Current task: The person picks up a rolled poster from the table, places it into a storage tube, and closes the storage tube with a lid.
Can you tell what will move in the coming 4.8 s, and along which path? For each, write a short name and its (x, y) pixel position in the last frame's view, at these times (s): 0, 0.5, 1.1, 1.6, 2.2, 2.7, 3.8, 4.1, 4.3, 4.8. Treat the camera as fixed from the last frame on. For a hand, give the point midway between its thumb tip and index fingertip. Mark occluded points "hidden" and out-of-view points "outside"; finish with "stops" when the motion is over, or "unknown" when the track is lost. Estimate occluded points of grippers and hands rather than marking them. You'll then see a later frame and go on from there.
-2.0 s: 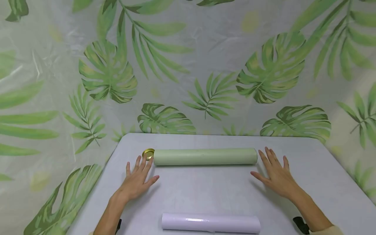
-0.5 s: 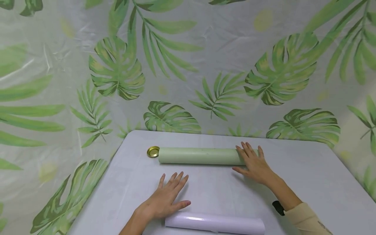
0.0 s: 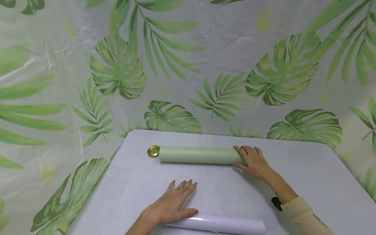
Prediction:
light green storage tube: (210, 155) (210, 155) (210, 154) (210, 154) (211, 153) (215, 154) (250, 152) (260, 155) (266, 161) (267, 167)
rolled white poster: (215, 224) (215, 224) (215, 224) (215, 224) (214, 218) (210, 210) (170, 181) (158, 177) (152, 174) (150, 172)
left hand: (200, 194) (207, 202) (212, 218) (211, 219) (208, 213) (205, 205) (172, 179) (161, 175) (156, 172) (153, 170)
right hand: (235, 154) (235, 153) (234, 154) (233, 154) (233, 154) (237, 154) (277, 157) (288, 162) (293, 167) (294, 172)

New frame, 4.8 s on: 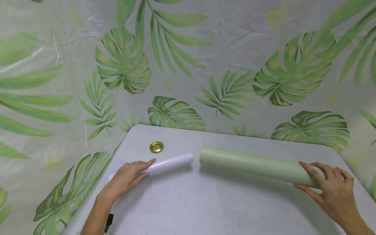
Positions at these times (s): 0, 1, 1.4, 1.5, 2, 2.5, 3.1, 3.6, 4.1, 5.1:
light green storage tube: (272, 168) (263, 171) (260, 172) (259, 172) (255, 175) (247, 176) (244, 179) (242, 178) (242, 177) (246, 173)
rolled white poster: (152, 168) (159, 167) (164, 168) (165, 168) (169, 170) (172, 172) (172, 175) (171, 175) (168, 174) (173, 164)
left hand: (156, 167) (161, 167) (165, 168) (166, 168) (170, 169) (173, 171) (173, 173) (173, 173) (172, 171) (140, 154)
right hand: (300, 175) (291, 175) (288, 175) (288, 175) (285, 177) (277, 177) (273, 179) (273, 180) (276, 178) (280, 178)

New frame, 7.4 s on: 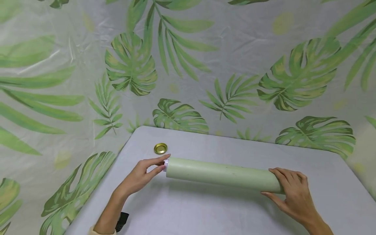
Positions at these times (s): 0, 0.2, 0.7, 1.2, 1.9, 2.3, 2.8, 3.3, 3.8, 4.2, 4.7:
left hand: (171, 161) (171, 161) (171, 161) (169, 163) (161, 157) (158, 150) (162, 146) (166, 147) (167, 147) (169, 146) (172, 147)

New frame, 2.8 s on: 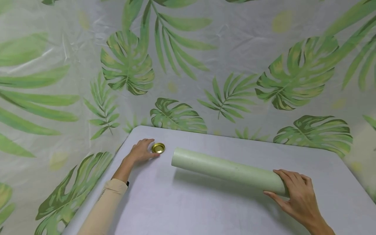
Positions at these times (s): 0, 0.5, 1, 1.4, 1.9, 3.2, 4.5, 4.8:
light green storage tube: (238, 172) (236, 173) (234, 172) (234, 172) (234, 171) (232, 172) (230, 170) (230, 169)
round gold lid: (158, 148) (158, 148) (158, 147) (160, 145) (163, 148) (167, 155) (167, 154) hidden
left hand: (160, 146) (164, 147) (164, 147) (166, 146) (170, 147) (172, 155) stops
right hand: (271, 181) (270, 181) (267, 181) (266, 181) (267, 181) (263, 182) (261, 176) (263, 175)

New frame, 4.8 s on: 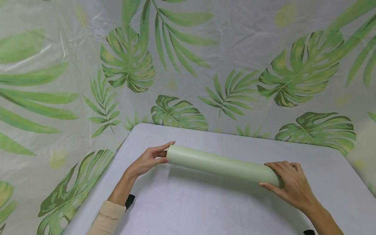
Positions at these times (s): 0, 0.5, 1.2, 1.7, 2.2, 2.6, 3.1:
light green storage tube: (231, 167) (230, 167) (225, 169) (222, 172) (224, 169) (221, 169) (218, 171)
left hand: (175, 151) (174, 152) (175, 158) (174, 158) (176, 159) stops
right hand: (264, 173) (261, 173) (256, 175) (253, 178) (255, 175) (251, 175) (248, 176)

